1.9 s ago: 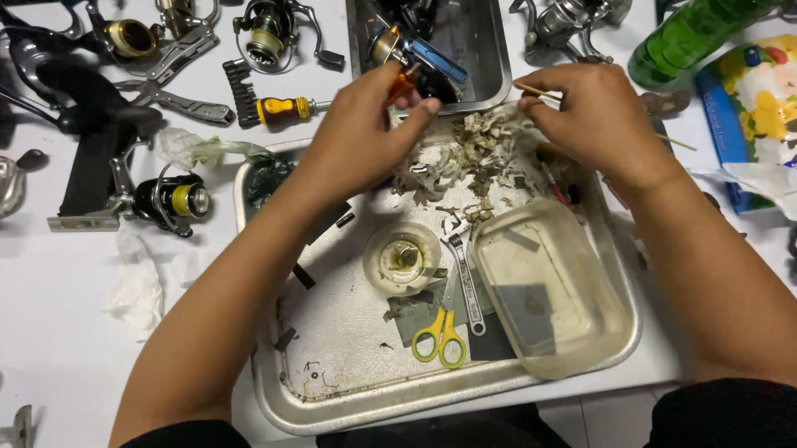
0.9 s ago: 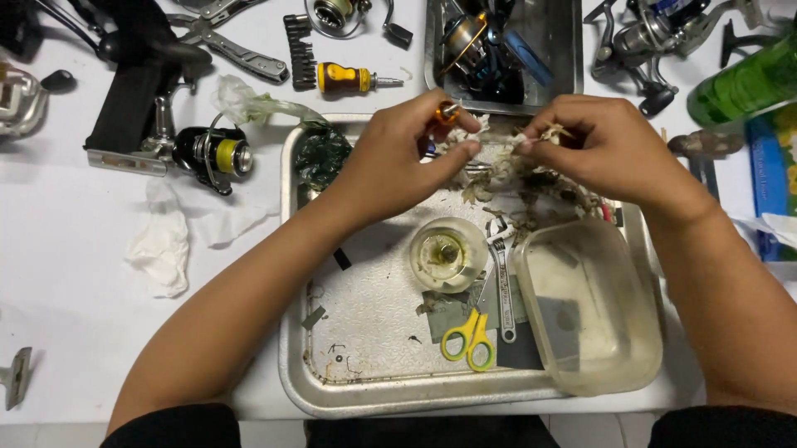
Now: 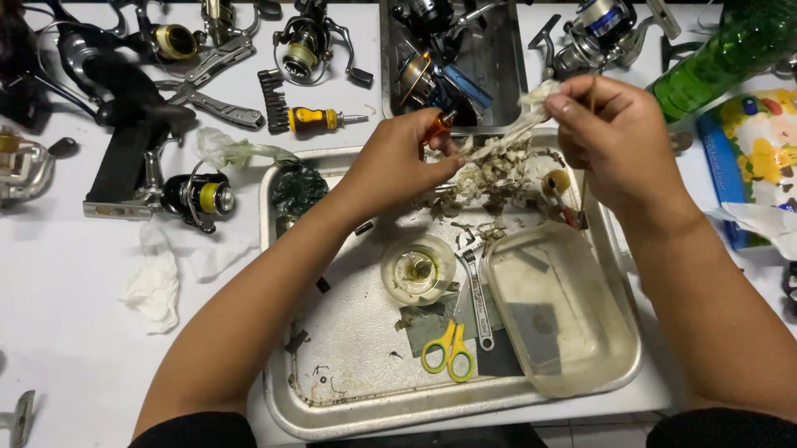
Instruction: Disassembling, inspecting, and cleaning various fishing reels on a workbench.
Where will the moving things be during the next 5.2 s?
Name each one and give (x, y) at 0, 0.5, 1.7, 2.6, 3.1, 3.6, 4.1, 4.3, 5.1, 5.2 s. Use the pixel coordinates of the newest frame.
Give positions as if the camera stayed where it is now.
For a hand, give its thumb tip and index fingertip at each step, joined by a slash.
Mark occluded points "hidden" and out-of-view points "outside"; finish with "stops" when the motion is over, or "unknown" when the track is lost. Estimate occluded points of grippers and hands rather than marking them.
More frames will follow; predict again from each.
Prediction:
orange reel handle with dark blue knob: (440, 126) (442, 143) (372, 86) (459, 132) (445, 121) (437, 124) (421, 133) (402, 126) (405, 137) (406, 137)
thin wooden skewer: (590, 112) (600, 125) (501, 99) (578, 130) (564, 133) (541, 142) (528, 128) (513, 125) (539, 158) (539, 158)
scrap of stained white tissue: (533, 105) (536, 106) (427, 97) (528, 135) (517, 134) (494, 141) (472, 135) (454, 125) (450, 135) (450, 135)
left hand: (457, 163)/(438, 156) (461, 163)/(443, 168) (436, 111)/(389, 112) (483, 168)/(462, 158) (461, 160)/(455, 148) (462, 128)/(471, 147) (474, 154)/(477, 127) (459, 145)/(455, 131) (459, 147)/(463, 146) (459, 144)/(463, 151)
right hand: (552, 104)/(556, 110) (548, 127)/(549, 119) (464, 125)/(458, 94) (534, 143)/(535, 150) (519, 144)/(517, 146) (498, 154)/(488, 149) (477, 140)/(472, 135) (508, 125)/(475, 102) (493, 151)/(465, 127) (495, 153)/(467, 132)

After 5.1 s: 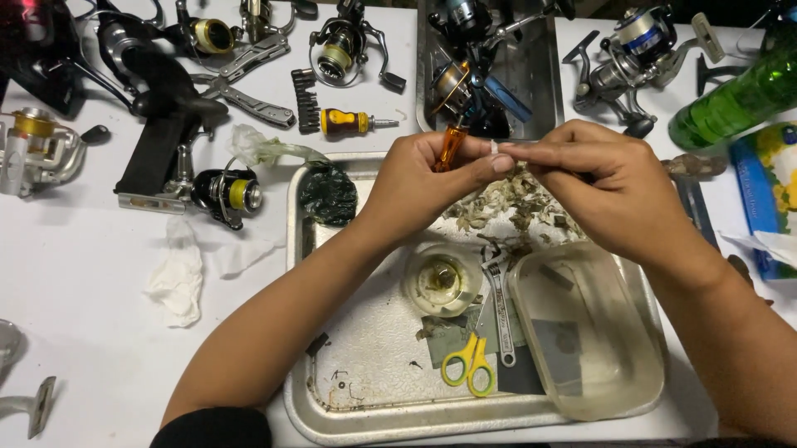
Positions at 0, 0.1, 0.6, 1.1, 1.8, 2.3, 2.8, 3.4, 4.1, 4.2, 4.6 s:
orange reel handle with dark blue knob: (450, 148) (450, 148) (454, 154) (455, 156) (458, 164) (461, 166) (464, 172) (468, 177) (464, 180) (467, 178) (484, 193)
thin wooden skewer: (585, 178) (586, 178) (587, 184) (586, 185) (600, 195) (614, 197) (609, 198) (606, 204) (693, 188) (693, 180) (710, 178)
scrap of stained white tissue: (494, 149) (495, 149) (495, 162) (497, 164) (505, 175) (509, 176) (505, 182) (512, 183) (580, 152) (568, 157) (538, 183)
left hand: (507, 163)/(507, 161) (507, 160)/(507, 166) (504, 164)/(507, 160) (504, 167)/(504, 163) (509, 178)/(510, 166) (513, 183)/(513, 169) (512, 190)/(513, 142) (514, 192)/(511, 196) (495, 198)/(495, 161) (494, 191)/(496, 163) (493, 208)/(523, 172)
right hand: (536, 167)/(510, 142) (538, 170)/(511, 147) (526, 174)/(519, 157) (526, 174)/(519, 157) (527, 178)/(519, 159) (530, 179)/(526, 168) (519, 191)/(511, 168) (521, 190)/(515, 172) (582, 152)/(589, 143) (569, 168)/(572, 157) (551, 180)/(543, 185)

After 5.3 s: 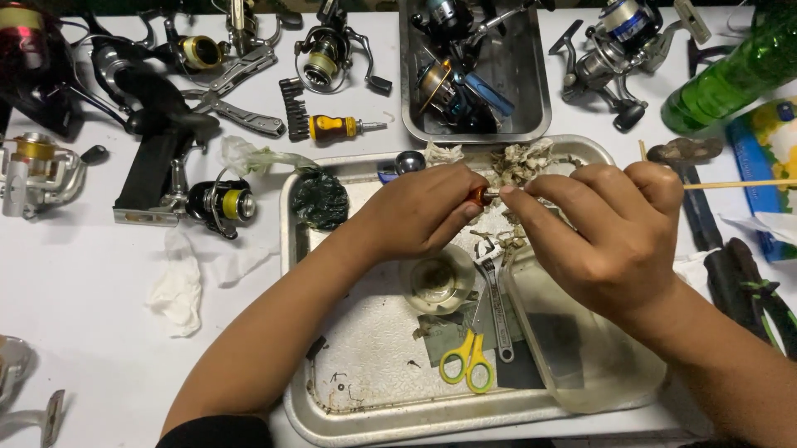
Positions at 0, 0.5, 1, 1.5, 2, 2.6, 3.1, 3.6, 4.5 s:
orange reel handle with dark blue knob: (477, 195) (478, 194) (486, 187) (488, 186) (488, 186) (486, 181) (486, 180) (479, 182) (452, 155)
thin wooden skewer: (666, 187) (653, 196) (649, 193) (644, 205) (645, 189) (644, 208) (629, 212) (644, 199) (640, 203)
scrap of stained white tissue: (498, 192) (497, 198) hidden hidden hidden (504, 182) (496, 183) (493, 178) (509, 172)
left hand: (478, 207)/(478, 203) (479, 206)/(488, 190) (480, 199)/(497, 173) (465, 183)/(490, 166) (480, 193)/(488, 176) (479, 184)/(487, 168) (466, 171)/(480, 161) (473, 191)/(487, 172) (446, 165)/(462, 151)
right hand: (514, 184)/(508, 197) (514, 198)/(512, 204) (505, 193)/(509, 195) (504, 183)/(508, 186) (525, 190)/(513, 180) (516, 193)/(507, 180) (516, 187)/(508, 185) (516, 177)/(504, 176) (517, 180)/(511, 190)

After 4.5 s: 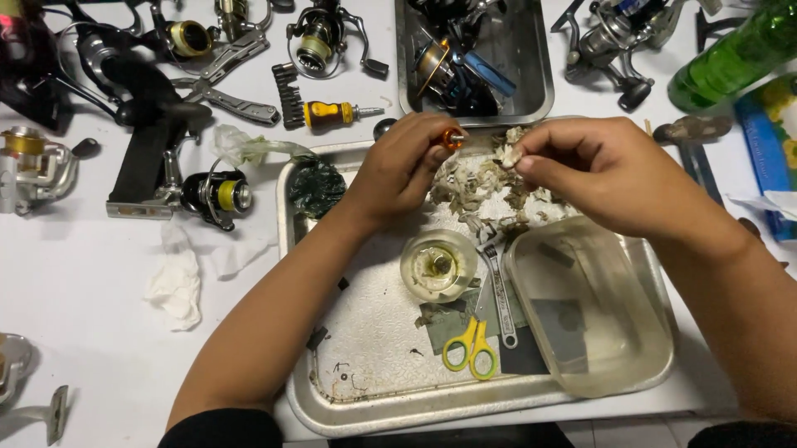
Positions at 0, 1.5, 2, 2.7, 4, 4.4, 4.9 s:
orange reel handle with dark blue knob: (451, 139) (468, 156) (467, 164) (461, 162) (511, 111) (502, 118) (498, 123)
thin wooden skewer: (648, 184) (647, 155) (636, 159) (571, 161) (588, 122) (618, 107) (649, 102)
small shred of white tissue: hidden hidden hidden hidden (534, 126) (559, 116) (584, 113)
left hand: (445, 149)/(461, 134) (468, 173)/(479, 153) (479, 181)/(480, 160) (469, 176)/(473, 161) (537, 147)/(536, 117) (513, 150)/(524, 127) (518, 148)/(515, 129)
right hand: (519, 163)/(512, 174) (519, 166)/(517, 155) (497, 172)/(496, 163) (489, 169)/(491, 161) (544, 131)/(542, 130) (580, 108)/(574, 109) (603, 108)/(601, 106)

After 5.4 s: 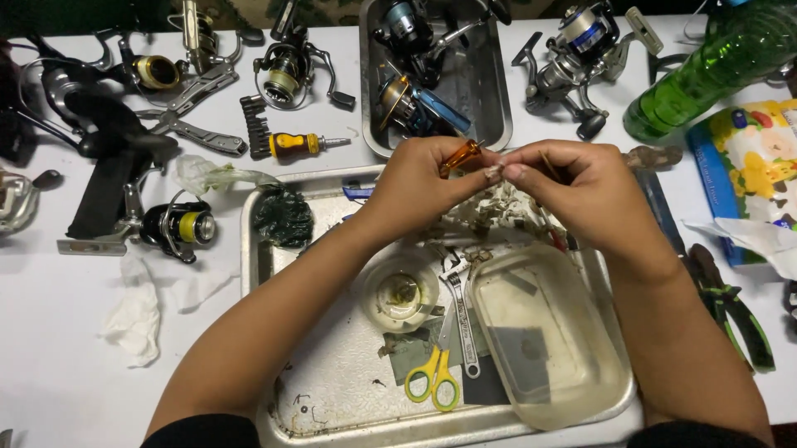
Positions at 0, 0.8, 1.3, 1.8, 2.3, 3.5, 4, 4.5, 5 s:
thin wooden skewer: (550, 168) (559, 183) (563, 185) (587, 194) (583, 188) (589, 192) stops
left hand: (502, 176)/(502, 162) (489, 177)/(477, 186) (491, 178)/(491, 178) (486, 170)/(487, 171) (485, 172)/(487, 171) (487, 175)/(495, 158) (492, 177)/(495, 151) (490, 172)/(486, 177) (491, 176)/(490, 176)

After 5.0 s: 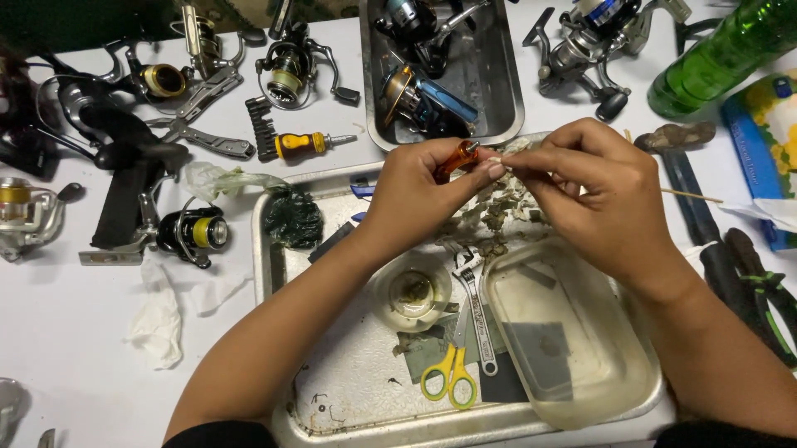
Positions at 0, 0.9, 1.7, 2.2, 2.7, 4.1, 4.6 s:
orange reel handle with dark blue knob: (456, 158) (457, 159) (486, 174) (488, 172) (486, 167) (493, 178) (493, 177)
thin wooden skewer: (610, 180) (672, 161) (677, 146) (672, 161) (658, 172) (655, 198) (656, 202)
small shred of white tissue: (497, 162) (542, 126) (510, 170) (512, 169) (509, 171) (510, 182) (510, 175)
left hand: (498, 168)/(497, 168) (485, 168)/(490, 132) (481, 182)/(490, 175) (480, 180)/(490, 158) (476, 173)/(489, 149) (472, 176)/(490, 160) (464, 168)/(490, 160)
right hand: (520, 169)/(509, 153) (559, 133)/(552, 122) (535, 169)/(529, 170) (536, 165)/(528, 168) (520, 168)/(526, 172) (521, 190)/(523, 167) (523, 179)/(519, 172)

